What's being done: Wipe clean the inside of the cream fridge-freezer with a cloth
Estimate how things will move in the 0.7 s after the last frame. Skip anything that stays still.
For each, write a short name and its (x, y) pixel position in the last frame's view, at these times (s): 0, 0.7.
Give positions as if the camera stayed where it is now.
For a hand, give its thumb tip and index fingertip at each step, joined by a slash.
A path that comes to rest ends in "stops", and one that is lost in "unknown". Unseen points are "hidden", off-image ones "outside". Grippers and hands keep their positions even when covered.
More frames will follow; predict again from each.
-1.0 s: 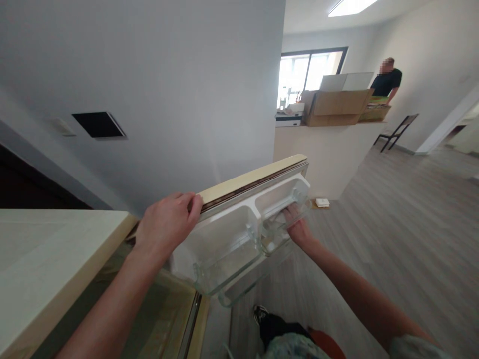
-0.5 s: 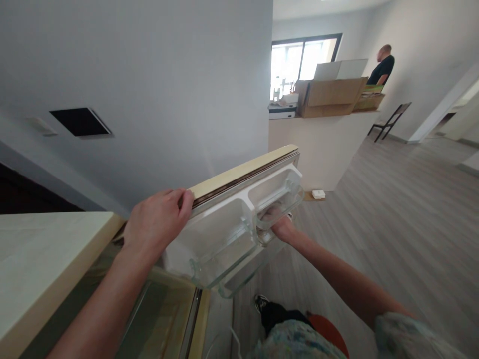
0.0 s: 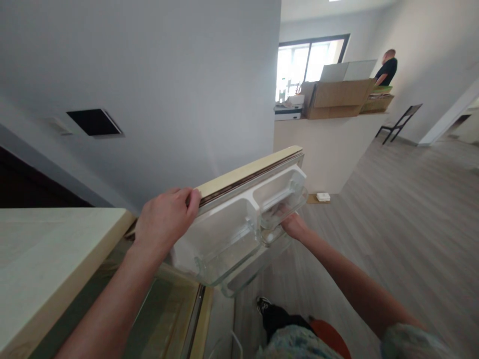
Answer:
white cleaning cloth: (285, 227) (302, 225)

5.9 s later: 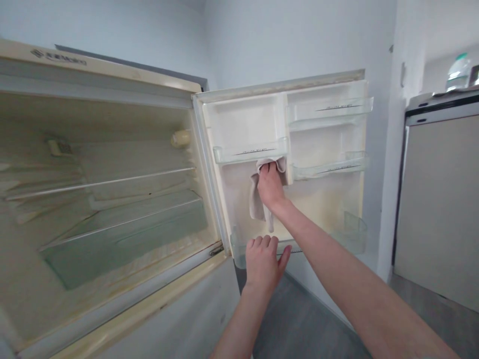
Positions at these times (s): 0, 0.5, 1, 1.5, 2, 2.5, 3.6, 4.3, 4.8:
white cleaning cloth: (264, 188) (240, 232) (243, 196) (254, 187) (264, 209) hidden (297, 236) (306, 221) (314, 233)
right hand: (262, 174)/(258, 167) (247, 228)/(248, 232) (249, 201)/(244, 200) (255, 184)/(252, 182) (272, 207)/(271, 208) unknown

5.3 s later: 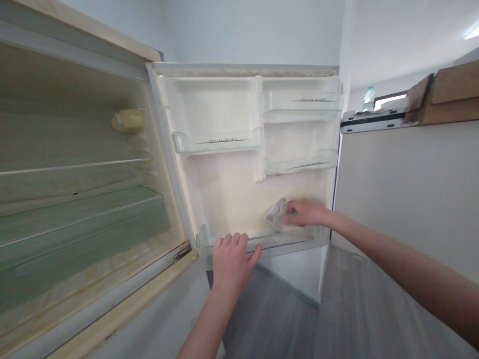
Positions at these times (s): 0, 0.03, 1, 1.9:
white cleaning cloth: (279, 214) (280, 216) (303, 212) (212, 243)
upper fridge door with clear shelves: (253, 164) (254, 163) (253, 161) (267, 164)
left hand: (256, 242)/(247, 248) (256, 243)/(246, 249) (259, 240)/(248, 245) (263, 242)/(251, 238)
right hand: (286, 219)/(291, 215) (287, 224)/(292, 220) (304, 208)/(301, 211) (232, 240)/(225, 246)

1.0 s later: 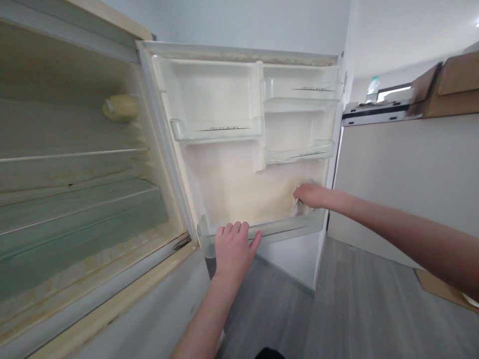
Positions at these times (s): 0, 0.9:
white cleaning cloth: (302, 204) (211, 234)
upper fridge door with clear shelves: (253, 152) (267, 155)
right hand: (303, 200)/(300, 203) (230, 231)/(224, 236)

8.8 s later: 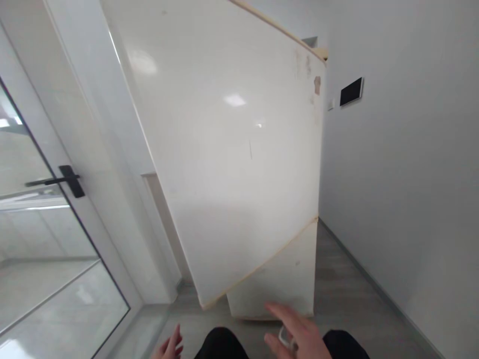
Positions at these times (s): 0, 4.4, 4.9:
white cleaning cloth: (287, 338) hidden (249, 337)
left hand: (178, 319)/(180, 333) outside/(304, 328) (252, 306)/(257, 317)

